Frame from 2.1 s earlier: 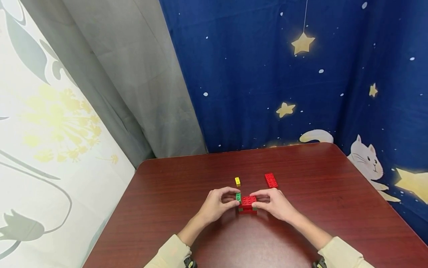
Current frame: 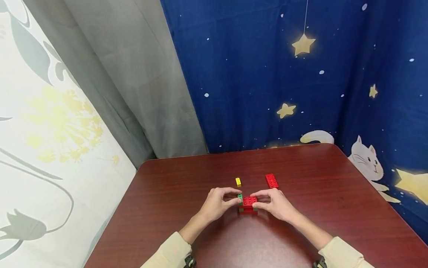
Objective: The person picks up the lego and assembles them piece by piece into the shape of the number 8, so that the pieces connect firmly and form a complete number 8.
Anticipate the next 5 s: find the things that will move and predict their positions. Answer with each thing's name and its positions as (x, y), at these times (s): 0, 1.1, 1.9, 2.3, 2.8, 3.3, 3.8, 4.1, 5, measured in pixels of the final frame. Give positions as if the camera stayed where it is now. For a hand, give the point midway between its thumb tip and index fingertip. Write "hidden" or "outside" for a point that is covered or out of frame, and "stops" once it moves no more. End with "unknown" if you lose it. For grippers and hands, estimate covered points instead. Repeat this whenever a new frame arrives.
small yellow lego brick: (238, 182) (238, 182) (238, 182) (238, 182) (238, 182) (238, 181) (241, 180) (244, 179) (252, 192)
right hand: (248, 202) (248, 202) (247, 197) (238, 182) (235, 180) (234, 181) (237, 180) (239, 179) (248, 193)

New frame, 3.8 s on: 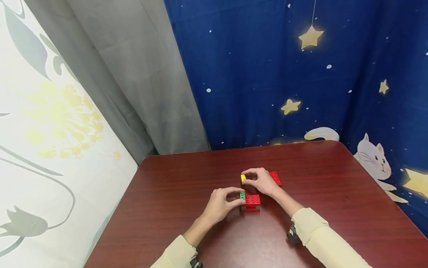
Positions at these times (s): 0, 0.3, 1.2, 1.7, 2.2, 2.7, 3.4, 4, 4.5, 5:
small yellow lego brick: (243, 178) (247, 178) (255, 191) (257, 194) stops
right hand: (239, 178) (242, 177) (250, 191) (252, 195) stops

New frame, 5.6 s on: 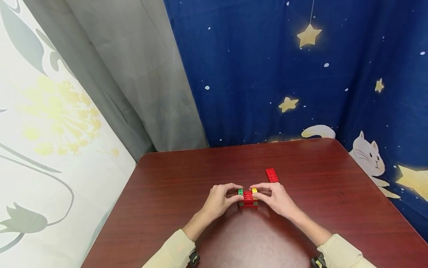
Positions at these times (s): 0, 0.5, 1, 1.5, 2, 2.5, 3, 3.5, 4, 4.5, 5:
large red lego brick: (272, 176) (272, 176) (272, 176) (272, 176) (271, 176) (269, 176) (264, 176) (251, 179) (248, 187) stops
right hand: (248, 193) (247, 193) (251, 182) (270, 171) (267, 175) (267, 177) (263, 178) (253, 180) (250, 187) (249, 190) (249, 192)

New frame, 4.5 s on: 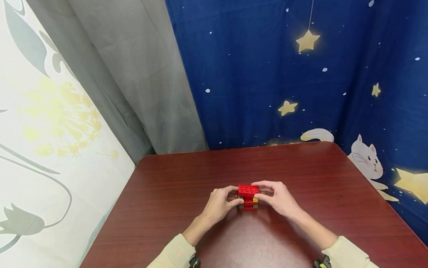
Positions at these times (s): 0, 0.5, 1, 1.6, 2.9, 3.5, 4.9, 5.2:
left hand: (239, 197) (240, 196) (239, 197) (238, 191) (238, 191) (238, 191) (236, 189) (236, 195)

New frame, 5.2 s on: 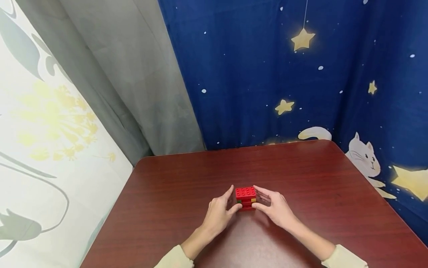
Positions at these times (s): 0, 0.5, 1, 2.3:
small green lego brick: (239, 202) (239, 201) (234, 190) (231, 182)
small yellow lego brick: (253, 200) (254, 201) (248, 189) (243, 180)
large red lego brick: (245, 193) (245, 193) (240, 182) (237, 176)
red and green lego base assembly: (247, 205) (247, 206) (242, 200) (238, 191)
left hand: (234, 195) (236, 199) (231, 191) (229, 185)
right hand: (249, 196) (249, 199) (245, 191) (240, 183)

